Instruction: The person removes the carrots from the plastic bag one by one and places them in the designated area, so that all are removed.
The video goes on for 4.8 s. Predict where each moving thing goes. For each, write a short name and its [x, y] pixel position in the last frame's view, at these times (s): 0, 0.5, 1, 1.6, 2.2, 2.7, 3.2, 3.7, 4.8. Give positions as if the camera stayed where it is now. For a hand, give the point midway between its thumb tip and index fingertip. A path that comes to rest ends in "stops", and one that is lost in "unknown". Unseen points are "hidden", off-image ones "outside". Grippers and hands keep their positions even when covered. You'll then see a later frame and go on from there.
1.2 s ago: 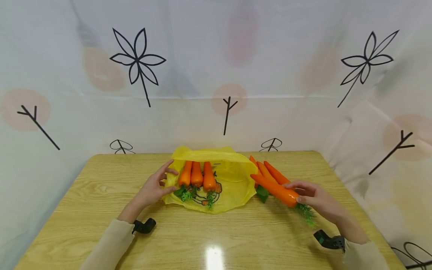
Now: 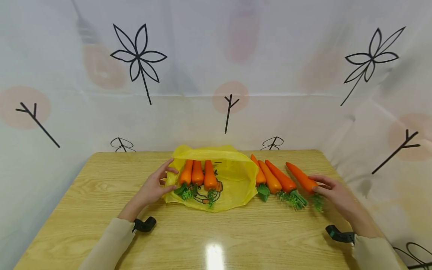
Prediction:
right hand: [317, 182] [309, 182] [311, 179] [309, 173] [278, 181] [250, 181] [230, 180] [218, 180] [214, 182]

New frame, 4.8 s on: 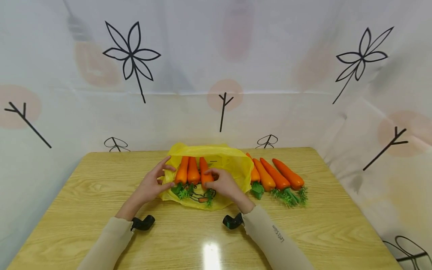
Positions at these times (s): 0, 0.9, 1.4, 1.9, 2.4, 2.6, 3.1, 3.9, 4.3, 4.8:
orange toy carrot with feathery leaves: [206, 173] [209, 174] [214, 174] [226, 176] [244, 181] [252, 183] [272, 182] [300, 172] [304, 173] [300, 176]
right hand: [210, 180] [216, 178] [225, 179] [240, 182] [262, 186] [270, 187] [291, 186] [316, 177] [320, 177] [314, 179]

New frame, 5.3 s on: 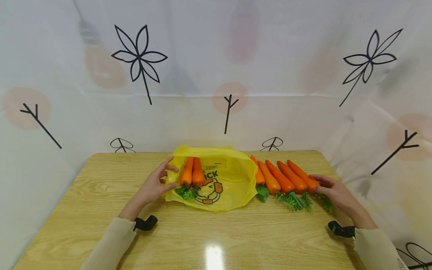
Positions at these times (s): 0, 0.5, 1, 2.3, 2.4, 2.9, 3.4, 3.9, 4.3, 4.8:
orange toy carrot with feathery leaves: [198, 173] [198, 173] [198, 173] [198, 173] [198, 173] [198, 173] [199, 173] [203, 173] [203, 174] [205, 178]
right hand: [317, 181] [319, 176] [299, 175] [225, 174] [222, 174] [211, 174] [204, 177] [206, 181] [208, 181] [214, 184]

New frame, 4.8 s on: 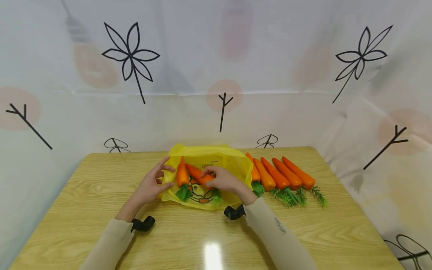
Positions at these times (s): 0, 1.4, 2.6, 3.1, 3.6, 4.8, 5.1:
orange toy carrot with feathery leaves: [200, 176] [247, 182] [304, 174] [313, 170] [308, 172] stops
right hand: [209, 183] [260, 189] [319, 180] [324, 174] [321, 177] [309, 172] [287, 178]

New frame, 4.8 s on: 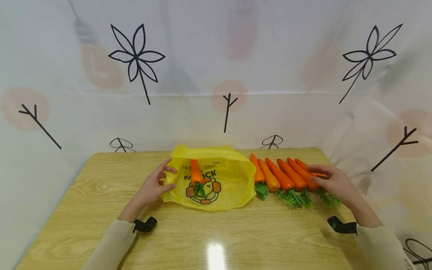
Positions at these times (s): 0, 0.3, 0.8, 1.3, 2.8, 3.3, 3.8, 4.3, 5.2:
orange toy carrot with broad leaves: [196, 173] [196, 173] [196, 173] [196, 173] [197, 170] [199, 173] [199, 173] [207, 174] [263, 174]
right hand: [315, 174] [292, 180] [254, 184] [216, 180] [199, 177] [203, 177] [205, 177] [215, 179] [275, 177]

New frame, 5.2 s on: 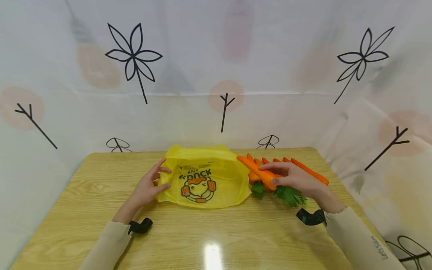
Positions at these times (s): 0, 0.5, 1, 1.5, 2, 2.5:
orange toy carrot with broad leaves: [259, 173] [298, 164] [314, 161] [318, 168] stops
right hand: [271, 176] [308, 166] [324, 163] [331, 169] [330, 174] [329, 171]

